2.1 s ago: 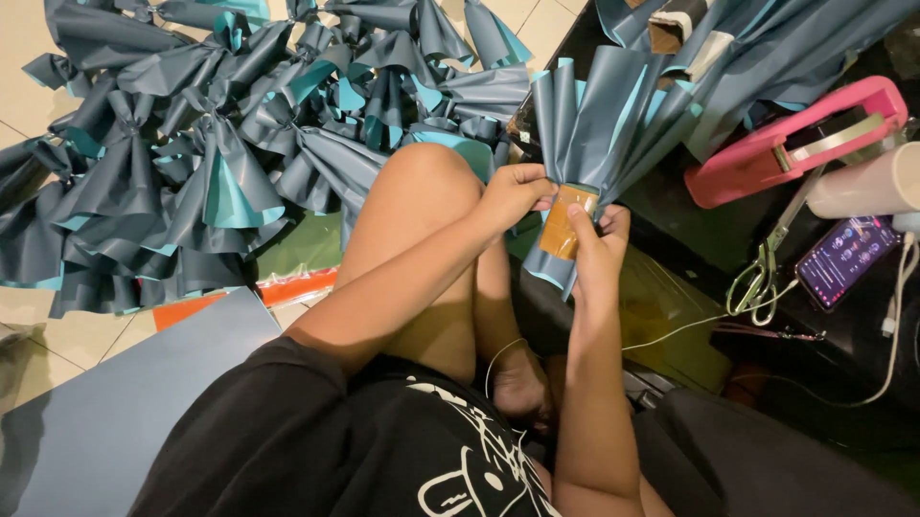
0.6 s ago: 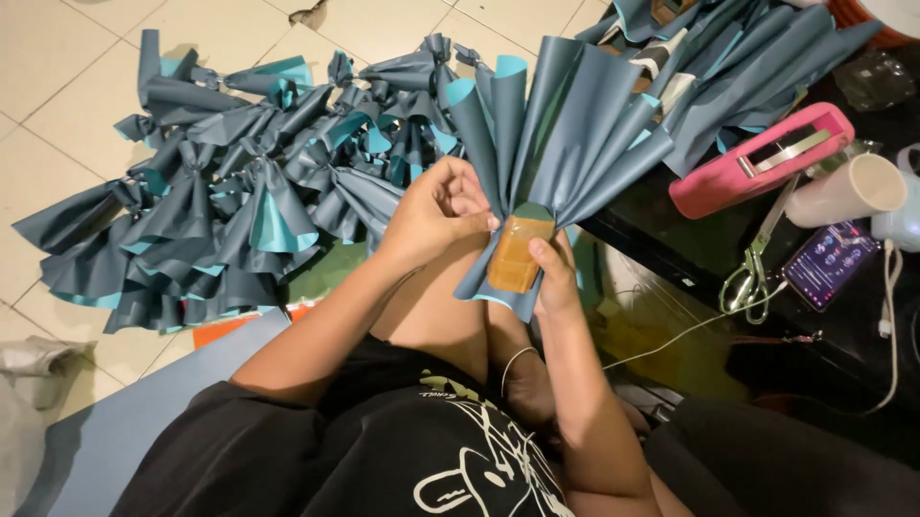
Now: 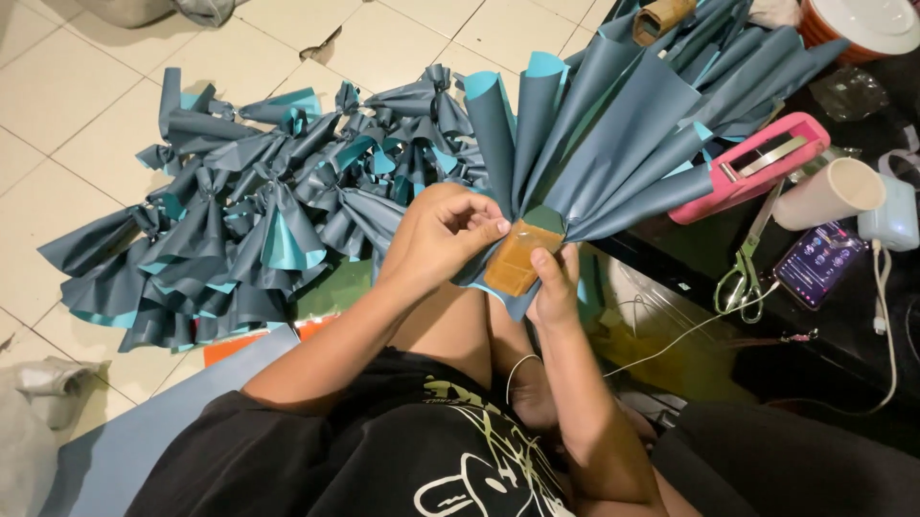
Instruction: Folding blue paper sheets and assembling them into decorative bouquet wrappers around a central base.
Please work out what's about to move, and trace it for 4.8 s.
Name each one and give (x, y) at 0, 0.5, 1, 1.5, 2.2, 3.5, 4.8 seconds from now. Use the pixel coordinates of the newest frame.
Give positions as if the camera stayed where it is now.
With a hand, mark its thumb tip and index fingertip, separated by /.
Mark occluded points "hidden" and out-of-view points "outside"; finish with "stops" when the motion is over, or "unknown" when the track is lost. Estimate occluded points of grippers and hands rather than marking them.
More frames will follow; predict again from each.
blue pleated paper bouquet wrapper with brown base: (563, 175) (580, 182) (564, 179) (579, 203) (614, 322) (570, 171) (760, 312)
left hand: (506, 229)/(501, 221) (534, 259)/(525, 218) (533, 253)/(513, 217) (507, 261)/(511, 223) (525, 339)/(540, 311) (542, 239)/(521, 208) (676, 282)/(686, 266)
right hand: (536, 256)/(538, 226) (544, 253)/(556, 217) (531, 243)/(543, 216) (539, 265)/(545, 213) (828, 262)/(790, 188) (543, 248)/(571, 203) (727, 222)/(707, 233)

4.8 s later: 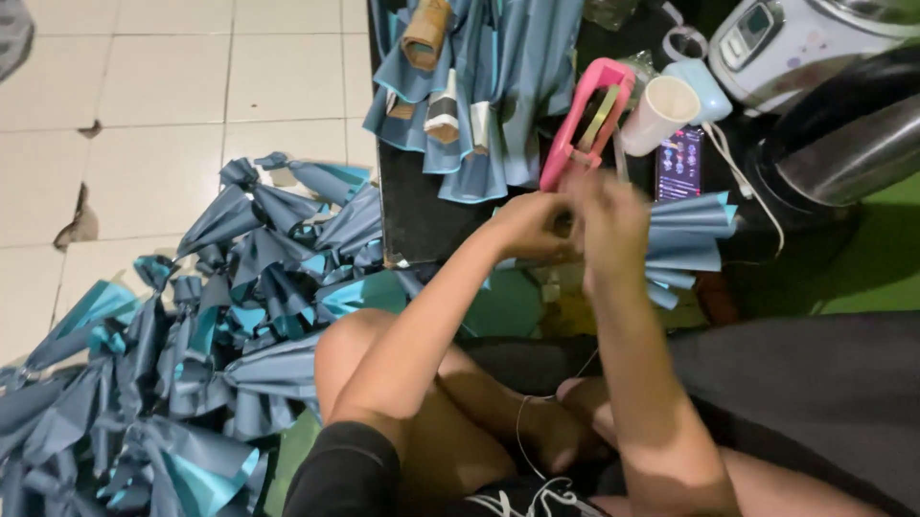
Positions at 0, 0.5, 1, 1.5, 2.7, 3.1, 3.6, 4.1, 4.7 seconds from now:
blue pleated paper bouquet wrapper with brown base: (654, 241) (649, 251) (660, 240) (661, 205) (621, 306) (598, 279) (636, 382) (654, 397) (560, 113)
left hand: (574, 251)/(573, 229) (588, 257)/(602, 228) (593, 251)/(601, 219) (583, 228)/(590, 197) (542, 310)/(559, 276) (533, 289)/(535, 253) (529, 387)/(544, 335) (529, 413)/(556, 366) (480, 186)/(467, 146)
right hand: (586, 182)/(576, 202) (602, 298)/(591, 301) (610, 278)/(612, 287) (623, 271)/(623, 261) (574, 170)/(577, 173) (559, 175)/(560, 188) (609, 157)/(607, 177) (547, 209)/(553, 221) (543, 260)/(554, 263)

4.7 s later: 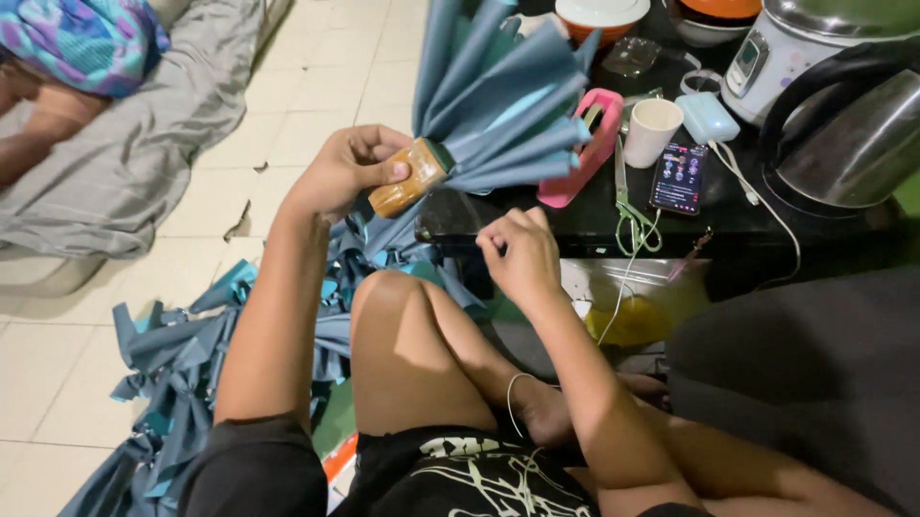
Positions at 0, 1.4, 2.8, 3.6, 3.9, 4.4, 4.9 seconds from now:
blue pleated paper bouquet wrapper with brown base: (467, 122) (437, 181) (383, 236) (386, 267) (373, 267) (379, 344) (390, 355)
left hand: (406, 167)/(408, 146) (431, 255)/(410, 238) (351, 236)/(352, 230) (315, 250)/(287, 227) (296, 259)/(265, 229) (355, 349)/(360, 342) (336, 398)/(341, 338)
right hand: (481, 242)/(487, 244) (450, 236)/(457, 205) (398, 293)/(427, 229) (427, 317)/(431, 273) (425, 319)/(428, 270) (417, 370)/(407, 319) (426, 363)/(423, 323)

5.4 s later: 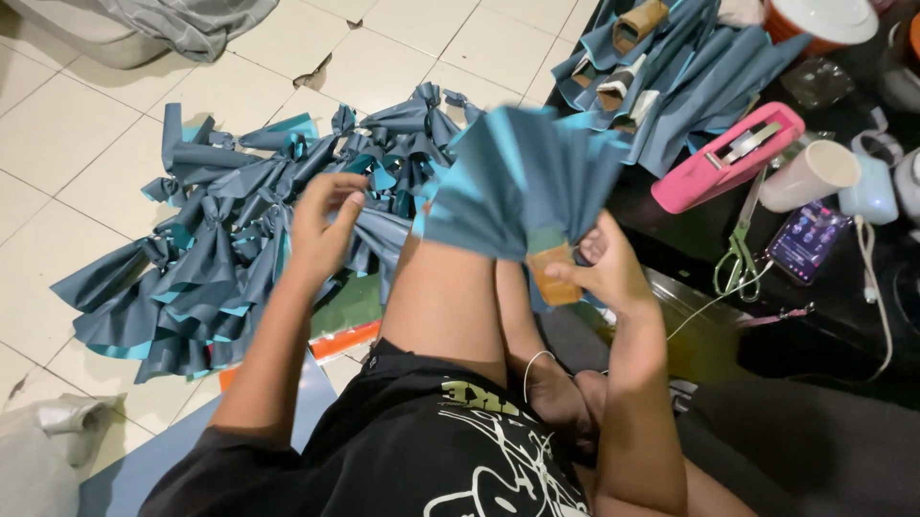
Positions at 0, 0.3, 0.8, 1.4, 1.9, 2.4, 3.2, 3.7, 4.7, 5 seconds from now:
blue pleated paper bouquet wrapper with brown base: (535, 201) (513, 182) (495, 190) (426, 161) (287, 209) (288, 275) (319, 279) (306, 251) (504, 191) (499, 193)
left hand: (366, 205)/(373, 184) (490, 247)/(479, 193) (486, 222)/(472, 201) (450, 248)/(409, 202) (315, 265)/(274, 245) (319, 321)/(284, 314) (339, 323)/(309, 312) (332, 296)/(294, 294) (430, 260)/(421, 244) (420, 252)/(417, 248)
right hand: (536, 278)/(564, 212) (512, 263)/(552, 199) (482, 265)/(513, 210) (496, 249)/(505, 227) (488, 282)/(507, 248) (490, 280)/(512, 249) (489, 283)/(511, 254) (489, 286)/(511, 257) (473, 297)/(490, 260) (467, 297)/(490, 264)

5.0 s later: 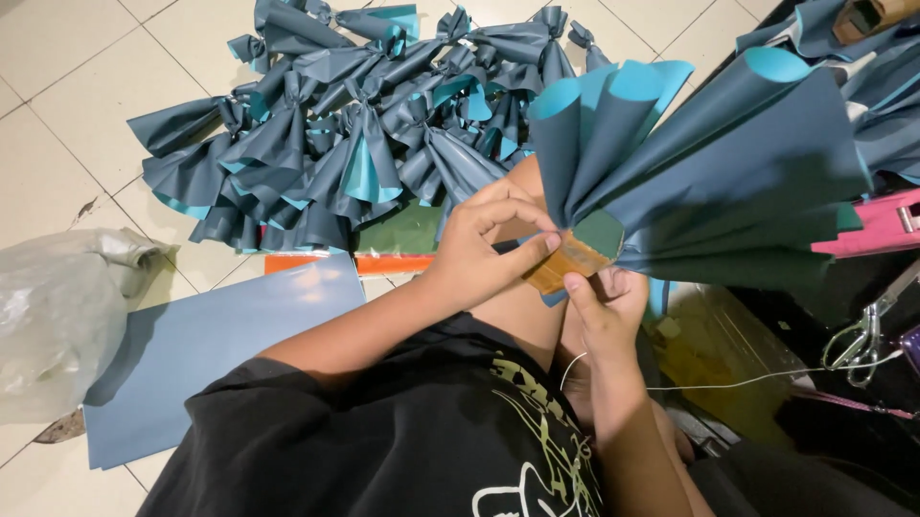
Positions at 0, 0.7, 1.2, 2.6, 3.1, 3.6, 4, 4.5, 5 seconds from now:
blue pleated paper bouquet wrapper with brown base: (664, 184) (671, 179) (671, 182) (590, 173) (409, 137) (535, 183) (539, 174) (511, 158) (385, 183)
left hand: (557, 236)/(555, 230) (570, 256)/(569, 251) (563, 241)/(563, 240) (536, 263)/(515, 211) (414, 195)/(382, 171) (468, 243)/(471, 188) (479, 236)/(475, 182) (458, 231)/(442, 167) (385, 229)/(364, 217)
right hand: (568, 282)/(605, 253) (574, 266)/(617, 241) (572, 277)/(617, 245) (541, 267)/(588, 219) (543, 260)/(552, 230) (527, 257)/(530, 225) (542, 255)/(544, 228) (591, 237)/(611, 218) (565, 262)/(574, 236)

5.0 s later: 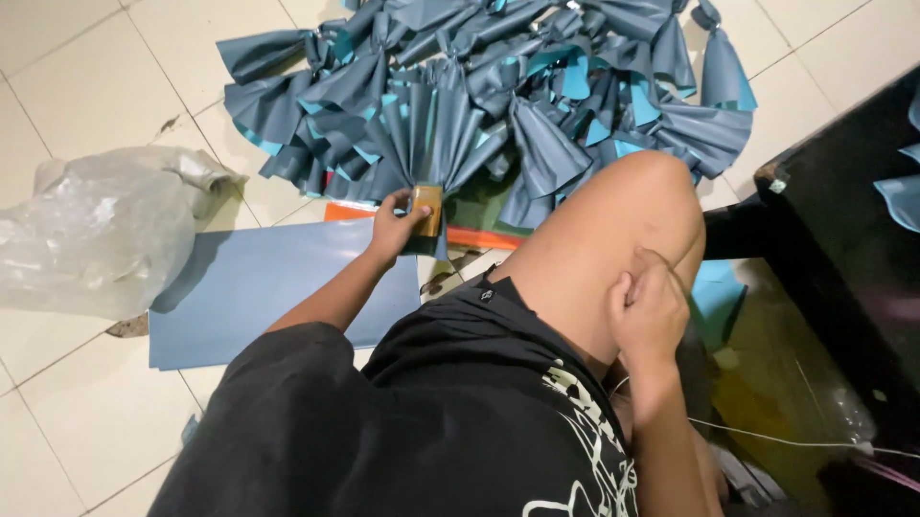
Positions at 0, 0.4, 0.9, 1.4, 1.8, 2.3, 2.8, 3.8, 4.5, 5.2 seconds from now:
blue pleated paper bouquet wrapper with brown base: (433, 155) (432, 172) (346, 185) (253, 231) (257, 238) (244, 243) stops
light blue folded paper sheet: (717, 296) (717, 296) (717, 296) (717, 296) (717, 296) (717, 296) (717, 296) (717, 296) (716, 291) (843, 386)
left hand: (430, 207)/(409, 190) (433, 218)/(415, 202) (361, 219)/(347, 217) (268, 227)/(272, 243) (303, 238)/(286, 250) (446, 188)/(419, 164) (654, 286)/(659, 258) (635, 260)/(637, 237) (639, 253)/(640, 236) (713, 317)/(729, 273)
right hand: (623, 275)/(638, 249) (625, 269)/(636, 244) (633, 273)/(644, 248) (634, 272)/(644, 248) (624, 280)/(634, 255) (618, 281)/(622, 257) (691, 290)/(692, 288) (683, 296)/(704, 288) (692, 293)/(690, 296) (788, 358)/(793, 339)

